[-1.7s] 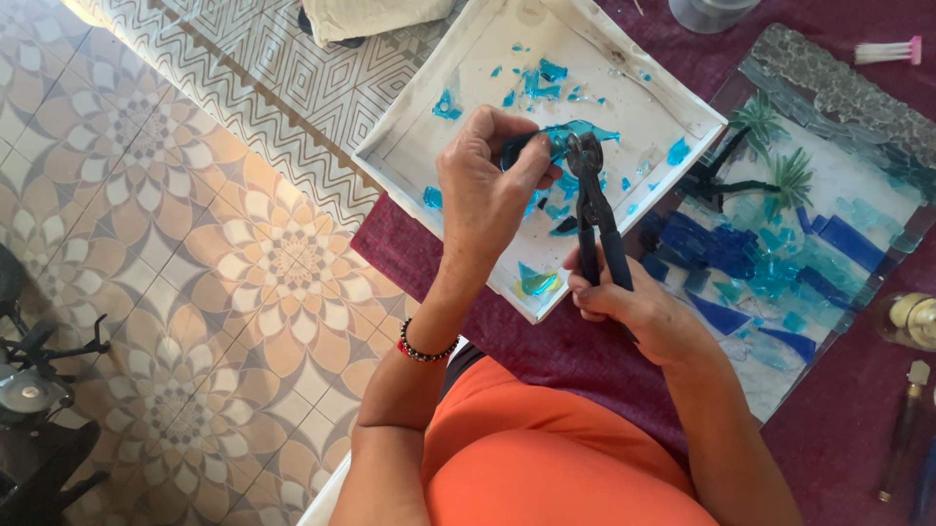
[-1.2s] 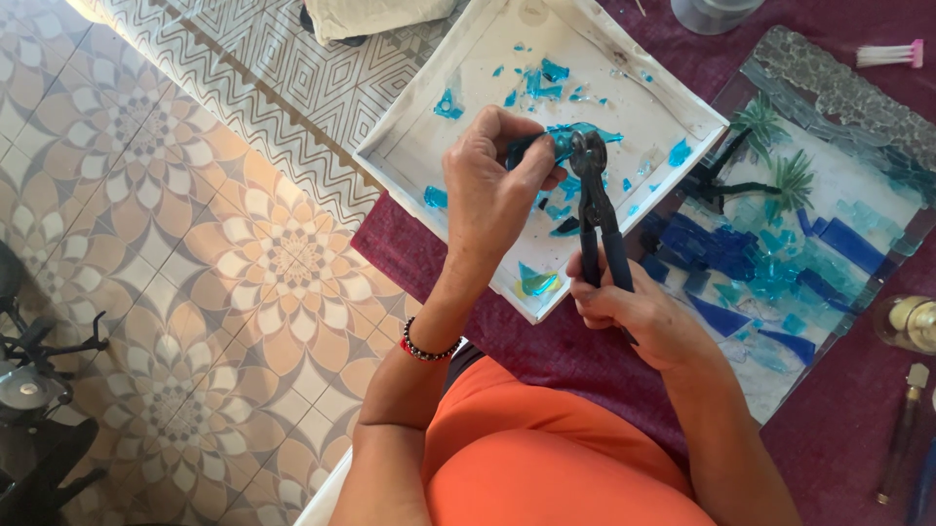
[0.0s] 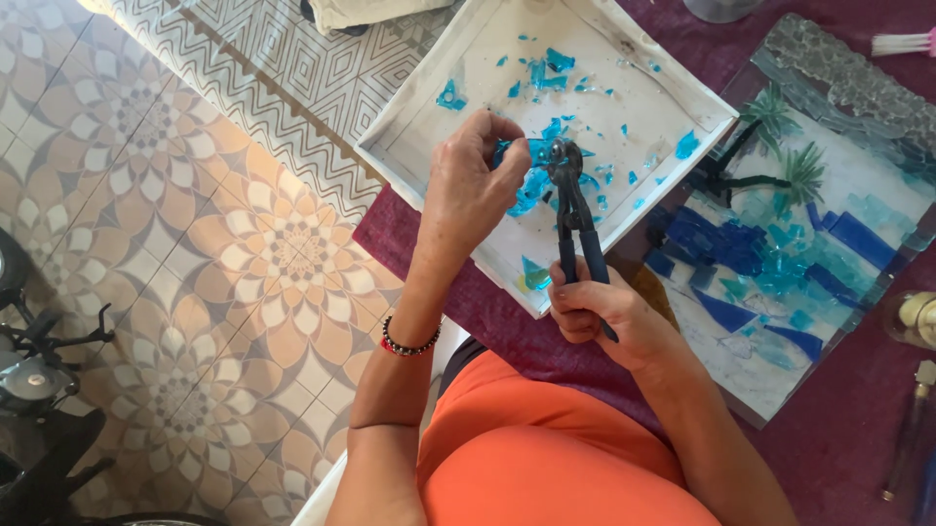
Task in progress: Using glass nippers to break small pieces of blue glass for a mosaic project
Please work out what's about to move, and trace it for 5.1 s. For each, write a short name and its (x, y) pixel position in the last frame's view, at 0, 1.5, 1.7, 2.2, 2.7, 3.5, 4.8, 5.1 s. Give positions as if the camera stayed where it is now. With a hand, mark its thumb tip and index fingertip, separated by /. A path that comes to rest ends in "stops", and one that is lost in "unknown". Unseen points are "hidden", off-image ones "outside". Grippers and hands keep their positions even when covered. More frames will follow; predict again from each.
wheeled glass nippers with dark blue handles: (573, 213) (569, 214) (578, 208) (693, 177) (684, 180) (644, 186) (610, 199) (608, 200)
large dark teal glass piece: (528, 150) (509, 151) (499, 144) (465, 138) stops
turquoise glass shard: hidden (582, 110) (582, 110) (575, 103) (584, 106) (556, 106) (591, 118) (586, 121)
left hand: (515, 140)/(519, 135) (517, 147)/(518, 144) (505, 140)/(501, 137) (577, 113)/(560, 97) (595, 109)/(598, 103) (569, 103)/(546, 81) (573, 123)/(569, 109) (567, 128)/(566, 115)
right hand: (556, 297)/(550, 279) (557, 292)/(558, 283) (576, 290)/(560, 275) (645, 264)/(632, 240) (634, 261)/(625, 243) (601, 267)/(596, 254) (594, 295)/(574, 255) (600, 300)/(573, 251)

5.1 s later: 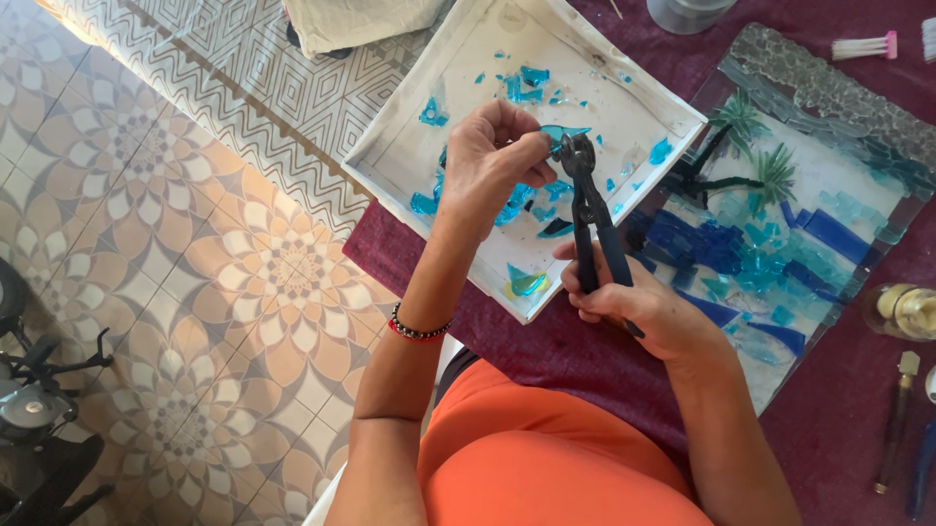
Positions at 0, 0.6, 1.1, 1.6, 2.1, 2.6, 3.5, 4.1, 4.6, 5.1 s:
wheeled glass nippers with dark blue handles: (588, 209) (586, 209) (582, 207) (580, 208) (572, 212) (567, 217) (557, 219) (616, 194) (611, 196) (606, 196)
turquoise glass shard: (560, 134) (555, 142) (555, 145) (555, 148) (551, 150) (546, 153) (554, 147) (559, 143) (562, 137) (554, 130)
left hand: (544, 142)/(542, 129) (549, 149)/(542, 143) (546, 148)/(538, 144) (548, 146)/(536, 145) (542, 151)/(529, 152) (539, 146)/(523, 148) (542, 149)/(541, 148) (555, 143)/(558, 125) (558, 148)/(545, 112) (557, 136)/(557, 107)
right hand: (584, 306)/(557, 259) (587, 303)/(554, 269) (575, 289)/(563, 280) (571, 289)/(569, 283) (555, 291)/(563, 284) (565, 304)/(556, 289) (550, 300)/(546, 284) (592, 284)/(581, 257) (588, 287)/(572, 259) (587, 292)/(569, 261)

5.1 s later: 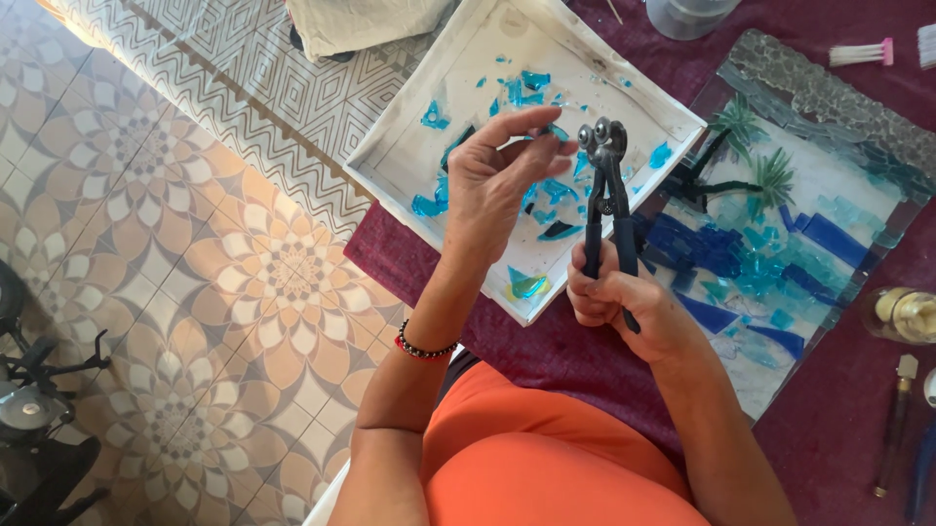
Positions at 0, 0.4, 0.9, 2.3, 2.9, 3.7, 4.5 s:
wheeled glass nippers with dark blue handles: (607, 199) (605, 200) (604, 201) (589, 213) (581, 212) stops
left hand: (559, 140)/(559, 111) (567, 149)/(555, 122) (549, 141)/(555, 111) (550, 156)/(568, 138) (542, 153)/(561, 141) (541, 153)/(557, 144) (536, 154)/(551, 145)
right hand: (587, 294)/(570, 263) (586, 294)/(569, 263) (584, 300)/(566, 266) (591, 316)/(561, 278) (572, 301)/(562, 281) (578, 310)/(559, 282) (571, 299)/(559, 281)

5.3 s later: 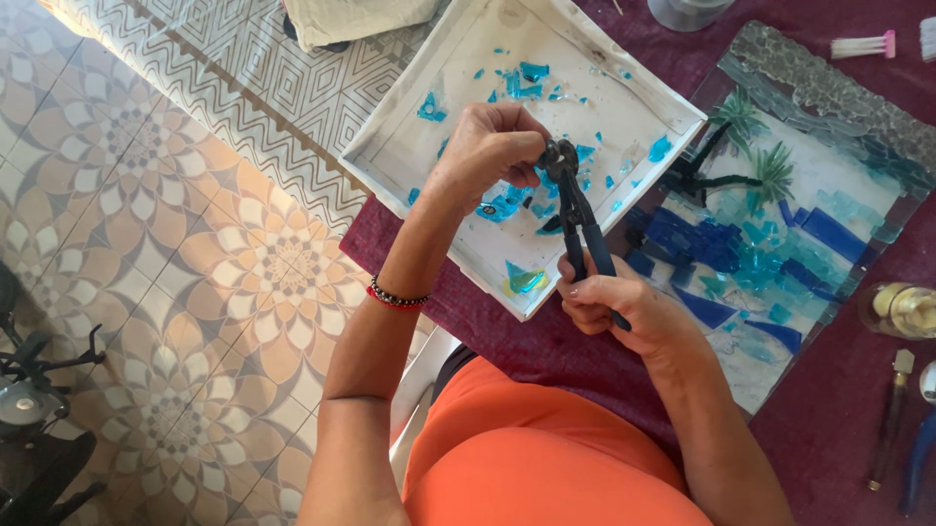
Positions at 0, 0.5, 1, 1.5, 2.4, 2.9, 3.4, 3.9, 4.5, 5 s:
wheeled glass nippers with dark blue handles: (575, 210) (576, 210) (574, 210) (573, 211) (570, 211) (572, 210) (598, 198) stops
left hand: (534, 148)/(550, 143) (537, 148)/(553, 140) (540, 146)/(554, 139) (537, 148)/(551, 143) (535, 148)/(549, 142) (532, 149)/(552, 138) (541, 138)/(553, 115) (548, 137)/(544, 133) (552, 132)/(548, 104) (540, 137)/(545, 98)
right hand: (569, 295)/(559, 273) (580, 308)/(560, 276) (579, 314)/(555, 278) (579, 310)/(556, 280) (566, 294)/(556, 278) (568, 292)/(562, 274) (594, 284)/(575, 259) stops

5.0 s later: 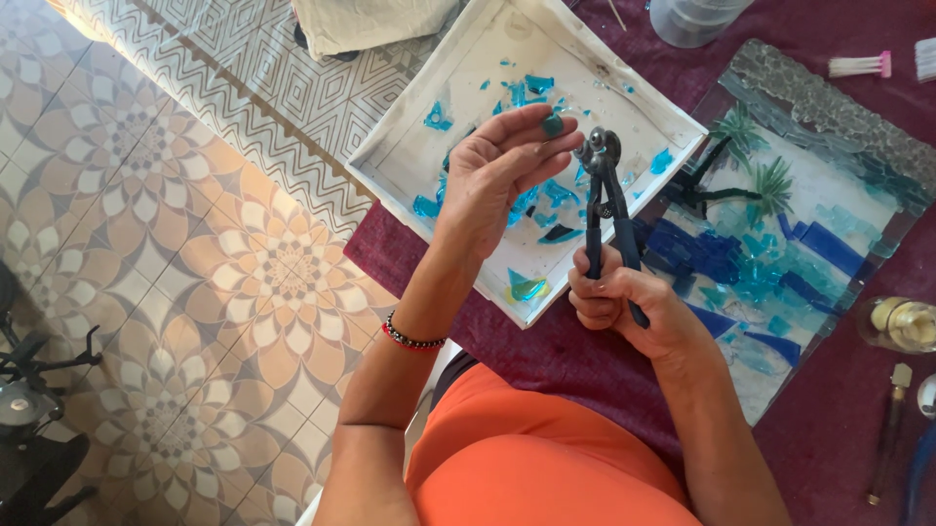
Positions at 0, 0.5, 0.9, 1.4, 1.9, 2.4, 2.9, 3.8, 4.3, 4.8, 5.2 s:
wheeled glass nippers with dark blue handles: (605, 203) (606, 202) (605, 203) (601, 206) (559, 154) (836, 176) (857, 206) (655, 163) (670, 159) (632, 166) (621, 171)
small blue glass chip: hidden hidden hidden hidden hidden hidden (479, 136) (433, 108) (471, 118) (516, 129) (521, 137)
left hand: (546, 146)/(551, 109) (543, 140)/(549, 115) (557, 145)/(546, 108) (547, 146)/(515, 86) (740, 235)/(764, 201) (722, 224)/(738, 217) (691, 248)/(719, 214) (439, 125)/(440, 118) (453, 104)/(453, 112) (509, 137)/(513, 111) (514, 149)/(514, 122)
right hand: (599, 290)/(578, 265) (598, 291)/(579, 264) (599, 291)/(578, 265) (594, 294)/(580, 274) (575, 288)/(577, 254) (785, 245)/(782, 232) (789, 274)/(783, 235) (613, 264)/(603, 231) (621, 260)/(616, 228) (596, 274)/(589, 235) (588, 274)/(579, 238)

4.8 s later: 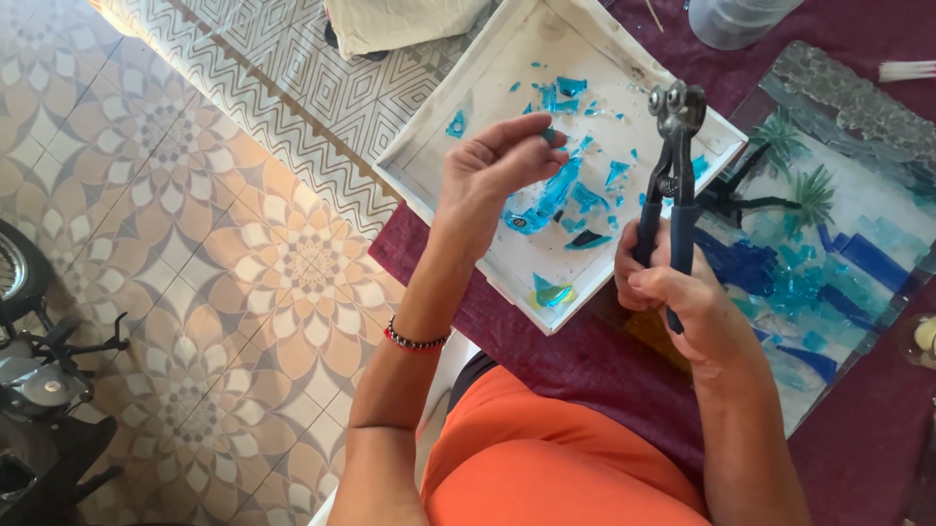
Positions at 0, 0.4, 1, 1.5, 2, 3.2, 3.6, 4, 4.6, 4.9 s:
wheeled glass nippers with dark blue handles: (673, 178) (661, 183) (651, 181) (649, 182) (657, 181) (632, 187) (618, 197) (605, 201) (615, 197) (613, 199)
small blue glass chip: (551, 136) (557, 145) (571, 134) hidden hidden (557, 144) (565, 141) (574, 141) (554, 148) (552, 145)
left hand: (546, 145)/(550, 118) (551, 158)/(552, 130) (564, 145)/(565, 123) (537, 131)/(547, 108) (526, 184)/(519, 172) (550, 154)/(556, 129) (563, 152)/(566, 124) (565, 151)/(573, 130) (552, 149)/(564, 123) (551, 152)/(553, 130)
right hand: (631, 287)/(623, 246) (622, 287)/(613, 249) (617, 287)/(606, 253) (620, 273)/(612, 248) (623, 270)/(620, 247) (609, 277)/(602, 254) (596, 295)/(582, 268) (591, 307)/(570, 272) (599, 303)/(577, 264) (598, 303)/(576, 264)

